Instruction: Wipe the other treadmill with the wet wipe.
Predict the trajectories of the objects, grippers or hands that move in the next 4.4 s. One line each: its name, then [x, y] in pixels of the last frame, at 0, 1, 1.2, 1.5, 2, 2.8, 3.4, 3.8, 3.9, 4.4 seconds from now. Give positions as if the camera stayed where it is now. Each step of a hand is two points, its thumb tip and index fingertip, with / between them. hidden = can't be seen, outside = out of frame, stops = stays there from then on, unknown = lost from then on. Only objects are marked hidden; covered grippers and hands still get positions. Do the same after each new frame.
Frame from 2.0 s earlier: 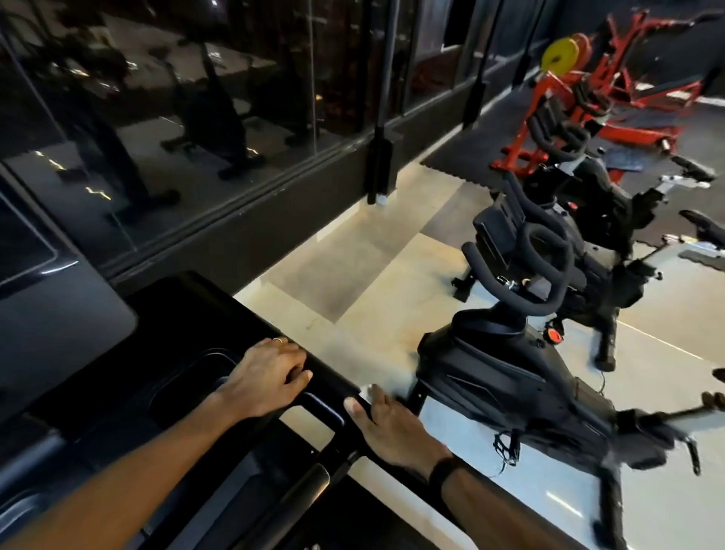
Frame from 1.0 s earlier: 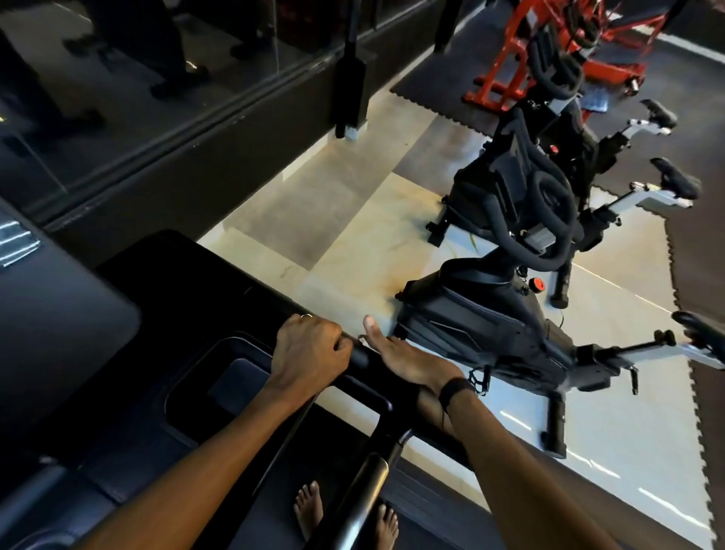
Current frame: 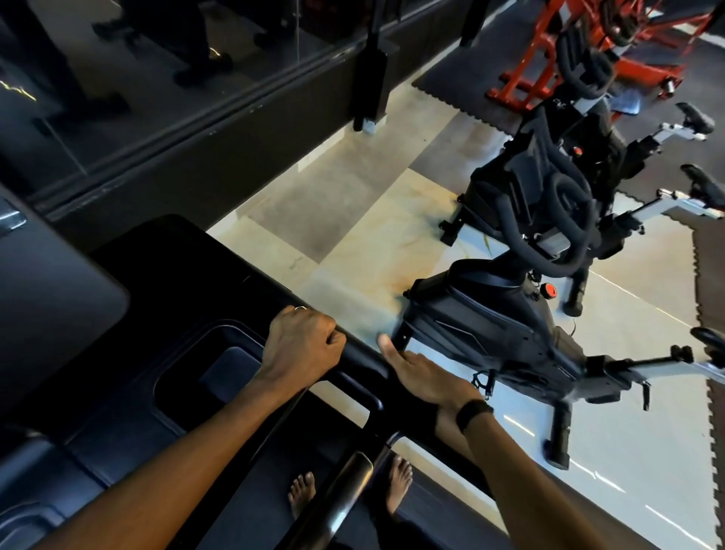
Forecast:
white wet wipe: hidden hidden hidden [387, 365] [380, 382] [423, 428] [476, 451] [440, 433] [472, 431] [476, 434]
left hand: [329, 336]/[317, 346] [328, 333]/[315, 342] [332, 329]/[318, 342] [332, 330]/[319, 343] [329, 333]/[320, 348] [432, 352]/[419, 356] [447, 365]/[430, 354] [443, 360]/[428, 354] [443, 361]/[429, 357] [450, 368]/[433, 366]
right hand: [381, 346]/[383, 369] [380, 346]/[377, 356] [417, 373]/[429, 414] [376, 378]/[378, 356] [361, 419]/[382, 355] [413, 468]/[439, 402] [465, 474]/[477, 422] [432, 468]/[446, 403] [468, 449]/[471, 408] [474, 442]/[469, 430]

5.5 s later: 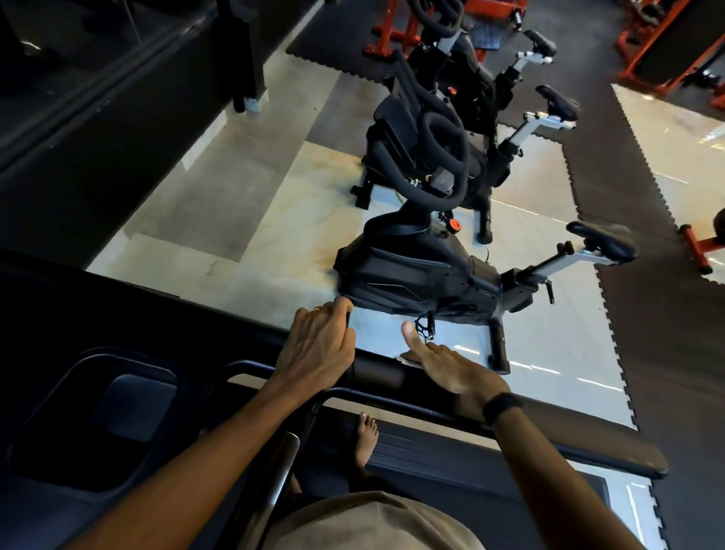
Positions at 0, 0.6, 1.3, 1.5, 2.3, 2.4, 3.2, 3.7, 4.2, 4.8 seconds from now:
white wet wipe: [408, 361] [428, 364] [398, 373] [449, 397] [395, 370] [387, 366] [451, 372] [463, 384] [479, 398] [508, 399]
left hand: [345, 324]/[348, 309] [372, 305]/[373, 300] [404, 315]/[397, 315] [397, 312]/[392, 315] [385, 307]/[382, 319] [377, 300]/[374, 315] [402, 320]/[395, 323] [407, 324]/[398, 325] [420, 326]/[414, 325] [443, 344]/[433, 343]
right hand: [405, 319]/[402, 350] [430, 337]/[439, 392] [386, 405]/[406, 373] [425, 423]/[445, 380] [382, 362]/[405, 379] [369, 393]/[392, 363] [456, 360]/[453, 394] [476, 373]/[479, 401] [488, 425]/[476, 381] [511, 419]/[514, 380]

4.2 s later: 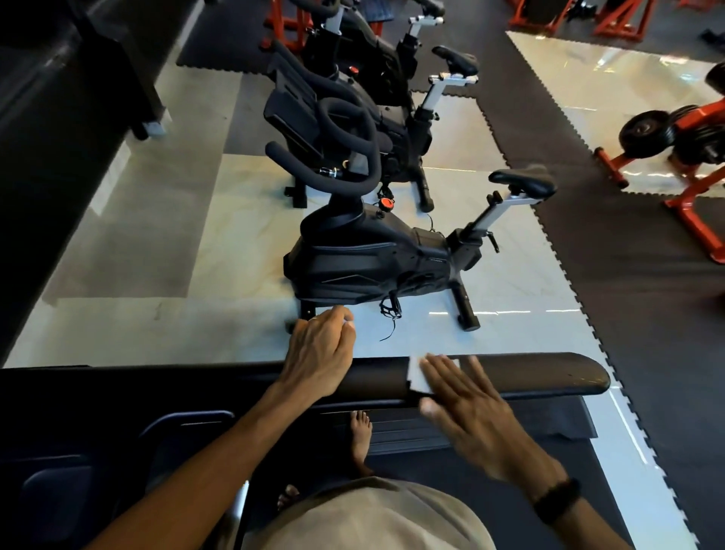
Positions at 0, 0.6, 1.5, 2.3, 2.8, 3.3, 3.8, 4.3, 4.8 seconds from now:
white wet wipe: [423, 374] [452, 365] [459, 390] [486, 367] [458, 360] [481, 372] [484, 374] [446, 364] hidden
left hand: [349, 321]/[349, 320] [377, 331]/[373, 331] [380, 341]/[367, 328] [424, 345]/[379, 322] [465, 338]/[413, 316] [486, 342]/[436, 317] [505, 348]/[447, 316] [426, 340]/[378, 321] [456, 349]/[403, 315]
right hand: [431, 400]/[421, 356] [454, 386]/[458, 343] [463, 419]/[468, 369] [502, 383]/[477, 361] [473, 350]/[443, 349] [509, 409]/[476, 370] [501, 454]/[482, 376] [449, 410]/[452, 364] [464, 379]/[470, 354]

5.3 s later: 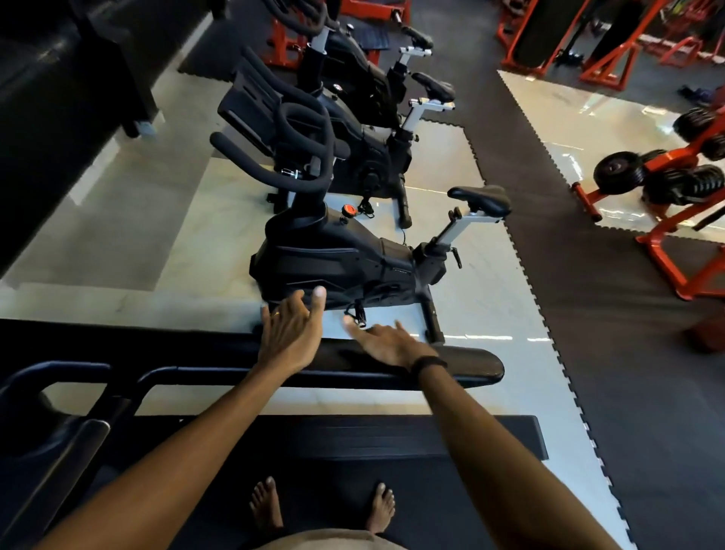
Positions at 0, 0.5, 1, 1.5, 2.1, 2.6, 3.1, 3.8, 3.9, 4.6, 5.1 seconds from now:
white wet wipe: hidden hidden [441, 349] hidden hidden hidden hidden [505, 364] [510, 372] [486, 373] [382, 366]
left hand: [319, 289]/[299, 293] [369, 299]/[330, 300] [418, 327]/[366, 309] [417, 325]/[362, 305] [410, 323]/[359, 301] [418, 326]/[360, 295] [422, 329]/[364, 293] [421, 335]/[367, 304] [422, 336]/[368, 305] [421, 334]/[364, 302] [367, 324]/[341, 320]
right hand: [340, 323]/[356, 351] [422, 345]/[412, 349] [441, 365]/[428, 347] [455, 349]/[437, 348] [447, 352]/[439, 360] [409, 334]/[429, 363] [413, 330]/[421, 357] [476, 388]/[510, 364] [470, 393]/[509, 368] [477, 414]/[487, 366] [410, 422]/[388, 370]

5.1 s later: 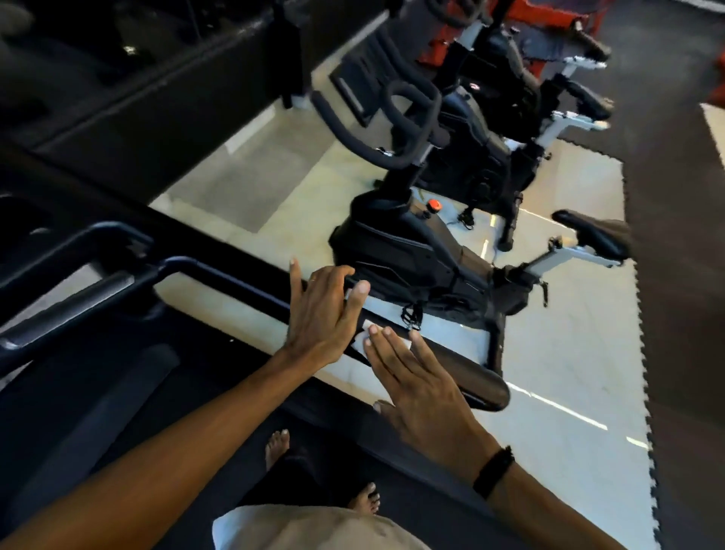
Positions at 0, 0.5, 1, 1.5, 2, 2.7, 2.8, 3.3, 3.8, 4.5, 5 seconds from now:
white wet wipe: [372, 333] [215, 269] [326, 318] [440, 369] [519, 407] [470, 415] [459, 415] hidden hidden hidden hidden
left hand: [362, 279]/[351, 276] [189, 285]/[187, 280] [258, 270]/[260, 262] [443, 344]/[439, 349] [493, 383]/[486, 371] [499, 381]/[483, 372] [495, 381]/[482, 376] [497, 364]/[482, 372] [433, 313]/[432, 331] [428, 314]/[423, 327] [362, 311]/[371, 316]
right hand: [379, 402]/[374, 338] [242, 321]/[216, 267] [284, 354]/[271, 304] [428, 410]/[451, 367] [498, 397]/[523, 391] [500, 428]/[486, 390] [496, 430]/[488, 390] [473, 417]/[463, 369] [454, 413]/[429, 364] [474, 412]/[432, 357] [433, 392]/[393, 350]

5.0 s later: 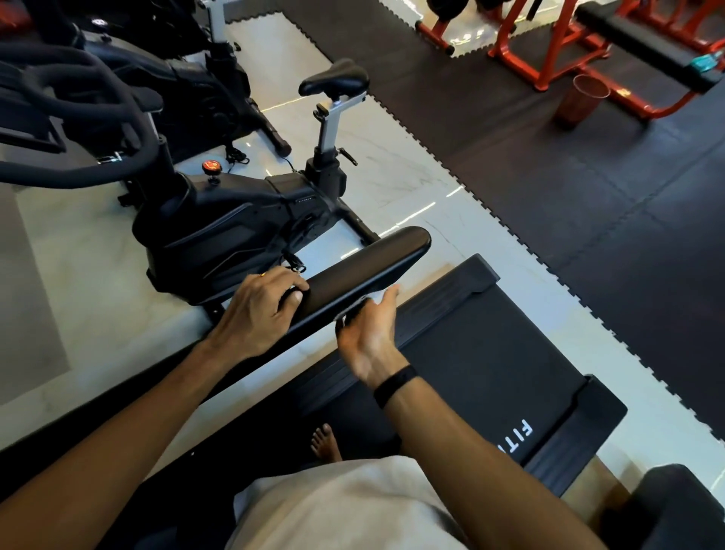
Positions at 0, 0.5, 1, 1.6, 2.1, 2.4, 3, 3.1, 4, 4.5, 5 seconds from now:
white wet wipe: hidden [334, 324] [312, 335] [363, 275] [305, 316] [313, 310] [336, 306] [341, 308] [289, 357] [299, 363] [265, 367]
left hand: [298, 292]/[304, 289] [288, 294]/[296, 294] [288, 295]/[296, 296] [284, 294]/[292, 298] [269, 289]/[277, 294] [257, 287]/[260, 297] [332, 349]/[286, 333] [346, 353]/[302, 348] [351, 376]/[317, 406] [340, 412]/[284, 446] [327, 409]/[262, 445]
right hand: [399, 279]/[341, 290] [367, 292]/[309, 308] [360, 293]/[294, 314] [328, 322]/[362, 279] [329, 349]/[303, 308] [364, 340]/[312, 323] [387, 317]/[340, 314] [394, 318]/[348, 318] [357, 338]/[312, 359] [357, 344]/[303, 344] [335, 363]/[286, 331]

